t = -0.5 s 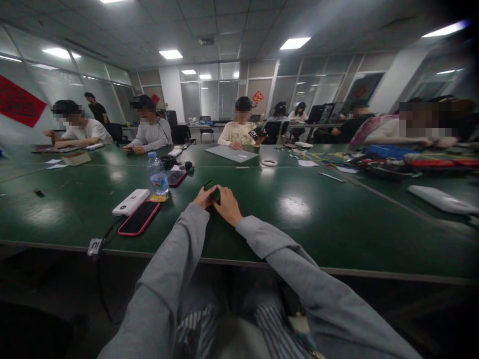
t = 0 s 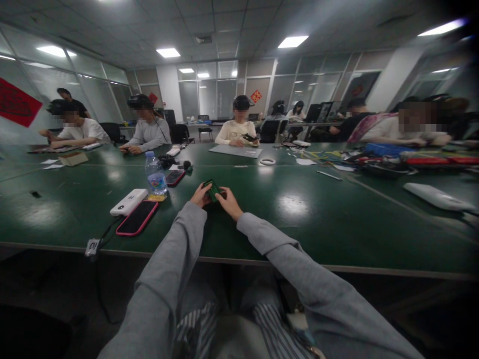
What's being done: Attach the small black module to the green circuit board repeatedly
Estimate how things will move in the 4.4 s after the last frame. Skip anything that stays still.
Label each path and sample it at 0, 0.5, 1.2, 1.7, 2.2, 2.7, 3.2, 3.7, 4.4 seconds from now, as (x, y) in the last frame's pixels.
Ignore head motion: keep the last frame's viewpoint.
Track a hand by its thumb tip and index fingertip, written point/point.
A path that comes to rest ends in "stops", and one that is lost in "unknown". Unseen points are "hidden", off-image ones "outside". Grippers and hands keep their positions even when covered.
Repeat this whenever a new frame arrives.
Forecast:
green circuit board: (212, 192) (213, 193) (213, 193) (225, 181) hidden hidden hidden (210, 192) (208, 192)
small black plastic module casing: (211, 187) (212, 188) (213, 188) (229, 185) (216, 189) (216, 188) (217, 189) (228, 181) (223, 193)
right hand: (217, 194)/(220, 188) (216, 194)/(217, 191) (216, 195)/(218, 191) (228, 189)/(234, 181) (219, 196)/(219, 183) (214, 197)/(222, 181) (215, 197)/(220, 186) (226, 188)/(234, 178) (225, 191)/(228, 187)

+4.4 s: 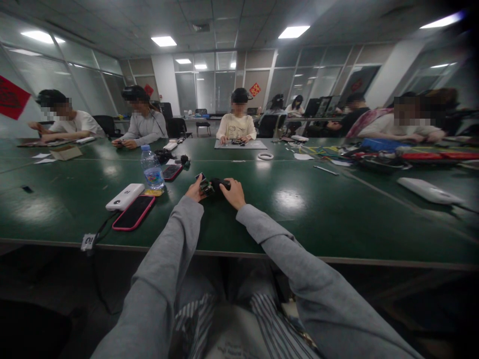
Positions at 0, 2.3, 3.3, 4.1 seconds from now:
green circuit board: (205, 186) (205, 185) (211, 181) (217, 181)
small black plastic module casing: (220, 186) (401, 209) stops

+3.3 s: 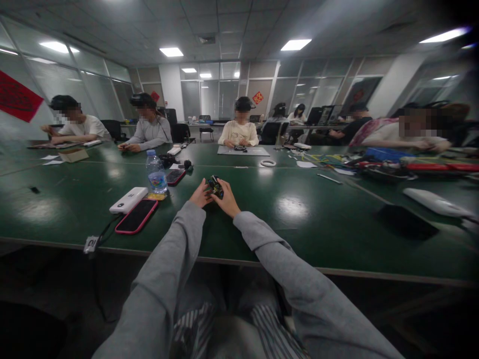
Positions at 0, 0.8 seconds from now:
right hand: (213, 194)/(218, 180) (222, 187)/(220, 186)

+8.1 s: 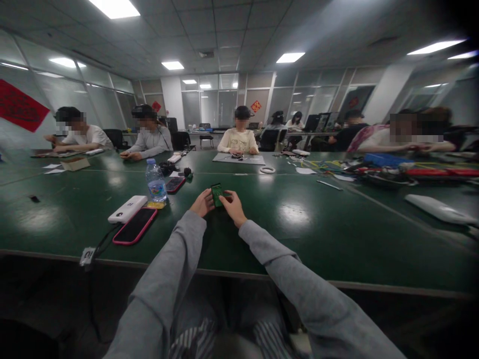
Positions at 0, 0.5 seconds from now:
small black plastic module casing: (217, 191) (213, 200)
right hand: (222, 199)/(226, 193) (212, 209)/(217, 194)

